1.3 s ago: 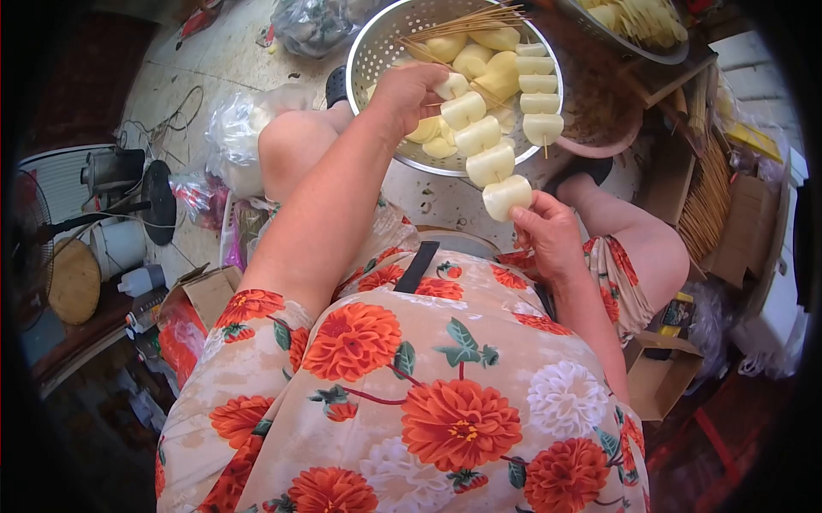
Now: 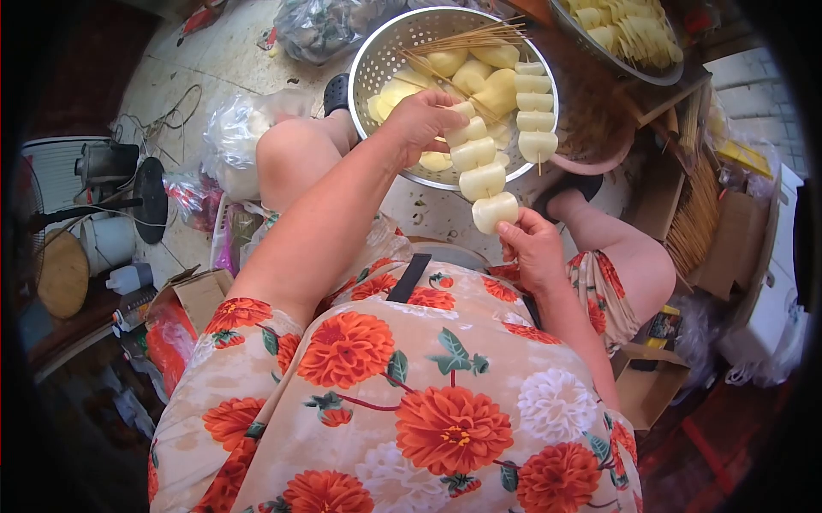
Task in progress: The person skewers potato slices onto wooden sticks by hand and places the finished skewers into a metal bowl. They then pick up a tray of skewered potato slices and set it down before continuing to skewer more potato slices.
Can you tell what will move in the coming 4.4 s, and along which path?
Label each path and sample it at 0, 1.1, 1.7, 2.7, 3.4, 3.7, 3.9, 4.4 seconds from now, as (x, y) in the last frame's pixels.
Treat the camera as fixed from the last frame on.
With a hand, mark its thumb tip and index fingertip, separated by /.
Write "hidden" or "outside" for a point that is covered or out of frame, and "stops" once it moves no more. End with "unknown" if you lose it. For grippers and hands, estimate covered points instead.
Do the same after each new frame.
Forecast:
skewer of folded potato slices: (477, 160) (485, 147) (480, 146) (548, 103) stops
left hand: (469, 119)/(462, 106) (483, 132)/(487, 128) (485, 142)/(480, 127) (461, 118)/(449, 110) (430, 134)/(431, 122) (427, 134)/(430, 127) (422, 131)/(429, 124) (416, 118)/(417, 115)
right hand: (500, 225)/(498, 220) (503, 214)/(502, 208) (496, 219)/(493, 209) (552, 147)/(552, 146) (560, 161)/(559, 162) (531, 157)/(539, 146) (484, 126)/(489, 118) (477, 91)/(477, 91)

